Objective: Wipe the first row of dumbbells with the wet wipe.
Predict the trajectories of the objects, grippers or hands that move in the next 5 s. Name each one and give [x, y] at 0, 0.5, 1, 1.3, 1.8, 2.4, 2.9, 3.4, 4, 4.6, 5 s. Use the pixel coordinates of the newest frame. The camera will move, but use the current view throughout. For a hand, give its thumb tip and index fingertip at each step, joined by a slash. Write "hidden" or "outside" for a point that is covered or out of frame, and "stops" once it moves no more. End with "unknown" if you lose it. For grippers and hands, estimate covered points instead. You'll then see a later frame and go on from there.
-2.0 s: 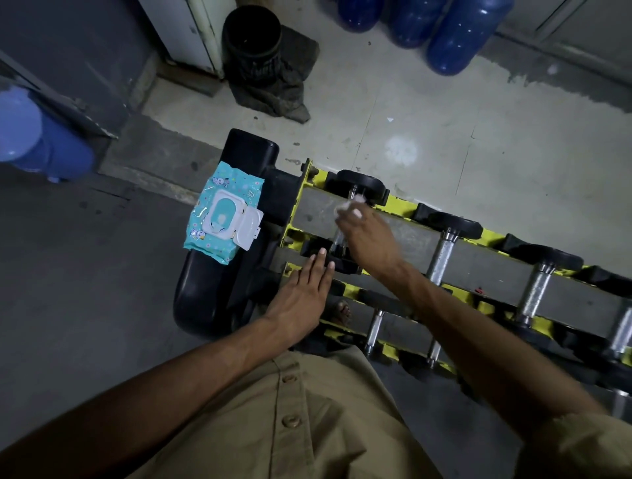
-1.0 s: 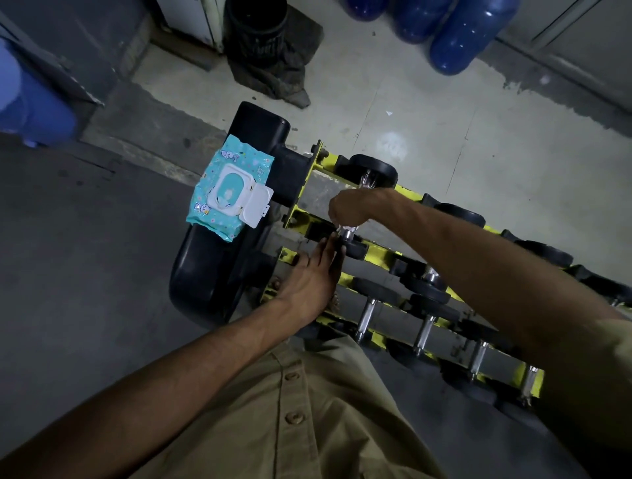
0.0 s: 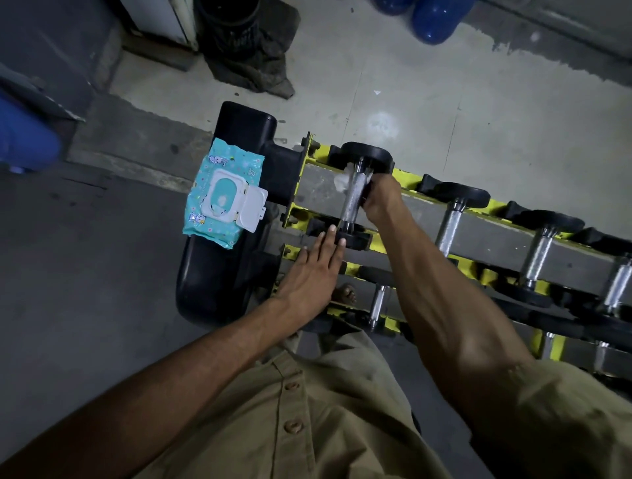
white wet wipe: [343, 181] [359, 216] [431, 213] [440, 244] [445, 234] [450, 224] [430, 212] [452, 211] [438, 236] [431, 260] [448, 244]
left hand: [324, 274]/[338, 233] [330, 283]/[339, 234] [412, 297]/[421, 255] [443, 327]/[444, 278] [448, 326]/[442, 276] [443, 309]/[447, 266] [438, 313]/[449, 268] [436, 314]/[448, 268] [443, 318]/[446, 270] [442, 318]/[440, 275] [435, 315]/[444, 268]
right hand: [366, 184]/[358, 178] [357, 228]/[359, 233] [457, 218]/[439, 205] [452, 266]/[430, 260] [450, 267]/[439, 259] [451, 230]/[451, 225] [452, 210]/[444, 205] [456, 235]/[454, 213] [451, 238]/[442, 231] [443, 262]/[438, 256] [447, 253]/[443, 252]

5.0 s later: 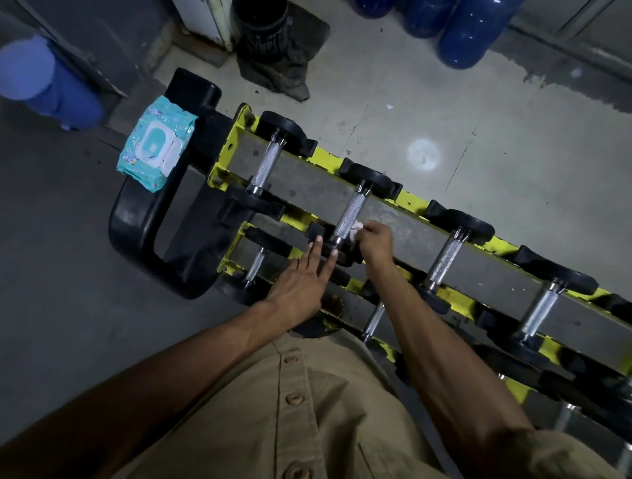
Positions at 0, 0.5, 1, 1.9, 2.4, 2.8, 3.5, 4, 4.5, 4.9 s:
white wet wipe: [355, 230] [345, 198] [346, 200] [336, 222] [331, 235] [347, 236] [343, 243] [342, 239] [341, 235] [340, 232]
left hand: [316, 291]/[331, 245] [312, 290]/[330, 244] [305, 286]/[332, 245] [309, 286]/[330, 248] [309, 291]/[332, 247] [307, 288]/[333, 246] [309, 297]/[334, 247] [313, 289]/[335, 246] [310, 296]/[332, 248] [310, 303]/[333, 247]
right hand: [355, 239]/[348, 236] [364, 209]/[361, 200] [368, 204]/[357, 196] [337, 241]/[329, 237] [345, 241]/[337, 234] [355, 247]/[346, 243] [347, 244]/[344, 243] [327, 244]/[328, 241] [337, 239]/[336, 238] [351, 235]/[344, 231]

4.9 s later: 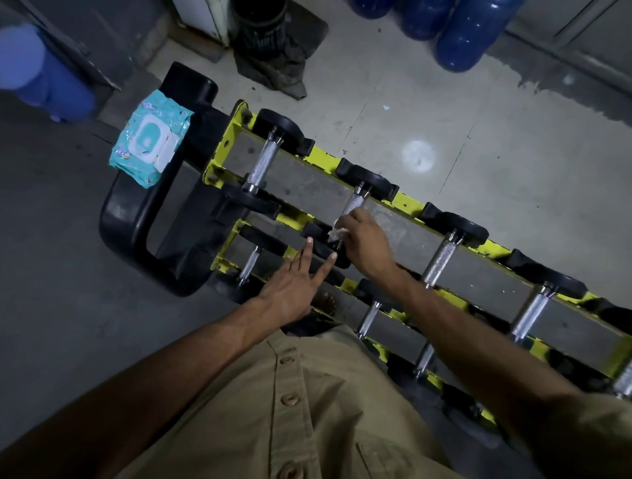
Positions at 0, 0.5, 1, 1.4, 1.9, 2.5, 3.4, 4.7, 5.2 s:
white wet wipe: [337, 232] [353, 218] [348, 209] [338, 213] [334, 221] [329, 231] [343, 204] [329, 226] [393, 250]
left hand: [305, 303]/[330, 247] [301, 302]/[329, 246] [303, 303]/[329, 247] [303, 298]/[330, 247] [310, 287]/[332, 246] [300, 290]/[330, 250] [294, 287]/[331, 246] [302, 290]/[330, 247] [333, 301]/[356, 256]
right hand: [347, 235]/[340, 231] [354, 226]/[350, 224] [354, 231]/[344, 211] [352, 218]/[342, 215] [336, 210]/[338, 212] [338, 245]/[338, 235] [366, 210]/[355, 208] [336, 226]/[330, 223] [402, 240]/[397, 238]

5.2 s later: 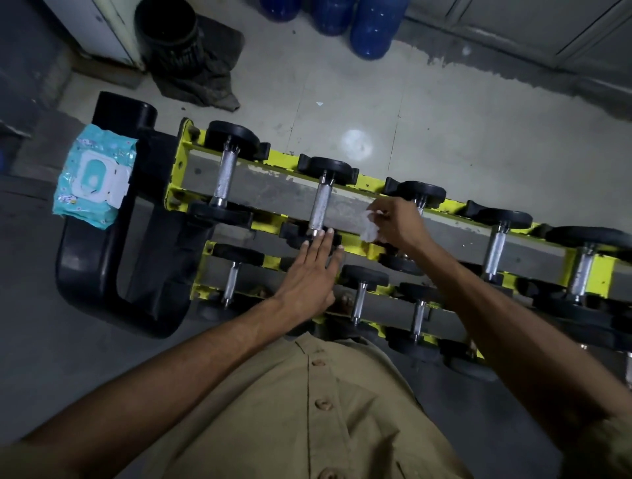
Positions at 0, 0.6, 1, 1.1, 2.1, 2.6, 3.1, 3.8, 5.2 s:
white wet wipe: [369, 226] [403, 240] [406, 228] [404, 238] [407, 222] [409, 214] [410, 229] [413, 251] [398, 207]
left hand: [328, 288]/[338, 241] [402, 307]/[416, 265] [402, 309]/[413, 263] [403, 308]/[412, 262] [400, 300]/[414, 259] [402, 307]/[413, 261] [407, 304]/[407, 269] [401, 304]/[408, 262] [386, 311]/[406, 262]
right hand: [375, 215]/[370, 215] [418, 246]/[403, 241] [416, 231]/[406, 228] [411, 244]/[406, 238] [414, 215]/[411, 212] [421, 227]/[414, 210] [401, 246]/[397, 242] [417, 253]/[418, 252] [416, 212]/[403, 204]

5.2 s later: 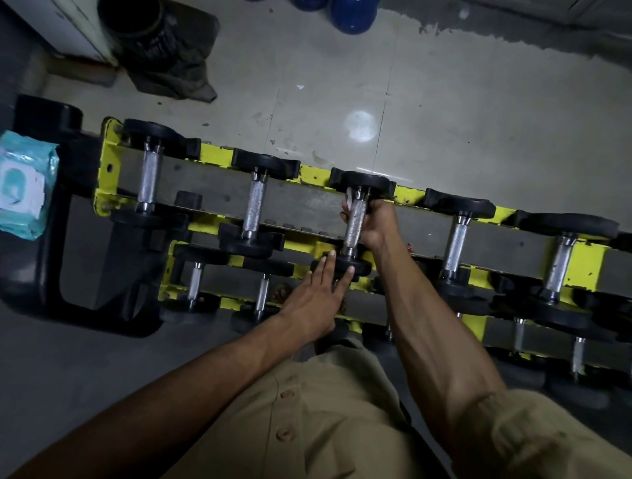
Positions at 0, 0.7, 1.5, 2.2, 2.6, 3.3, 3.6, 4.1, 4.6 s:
white wet wipe: [350, 201] [342, 243] [349, 246] [355, 250] [366, 238] [367, 226] [367, 242] [367, 232] [363, 238]
left hand: [328, 316]/[348, 263] [335, 308]/[352, 266] [350, 308]/[361, 271] [345, 315]/[357, 264] [345, 317]/[356, 263] [338, 311]/[356, 263] [337, 312]/[356, 262] [341, 312]/[357, 263] [343, 313]/[358, 263]
right hand: [368, 205]/[355, 196] [347, 245]/[343, 240] [342, 248]/[340, 242] [360, 253]/[360, 247] [369, 251]/[359, 244] [370, 227]/[364, 217] [369, 255]/[363, 243] [373, 240]/[366, 230] [361, 241]/[364, 240]

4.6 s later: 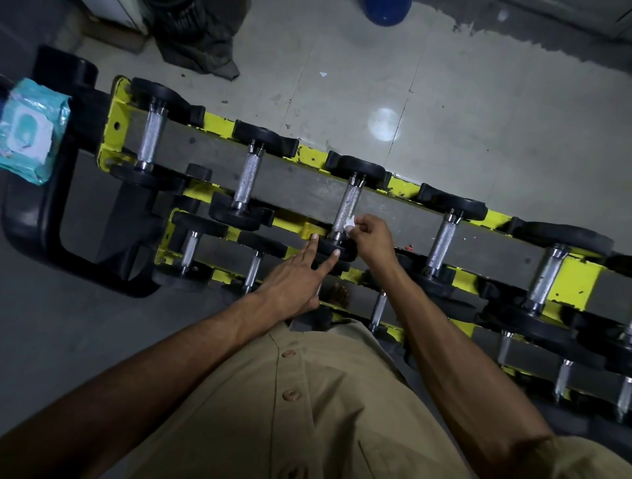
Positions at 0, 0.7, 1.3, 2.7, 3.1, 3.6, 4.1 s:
white wet wipe: [351, 223] [344, 191] [359, 190] hidden [349, 233] [341, 195] [349, 191]
left hand: [317, 292]/[339, 245] [316, 292]/[340, 244] [313, 288]/[339, 245] [322, 294]/[340, 251] [319, 292]/[340, 246] [306, 285]/[334, 243] [306, 279]/[336, 244]
right hand: [348, 226]/[351, 225] [361, 200]/[350, 192] [361, 195]/[359, 192] [336, 235]/[331, 234] [351, 239]/[351, 234] [357, 210]/[352, 196] [353, 207]/[352, 190]

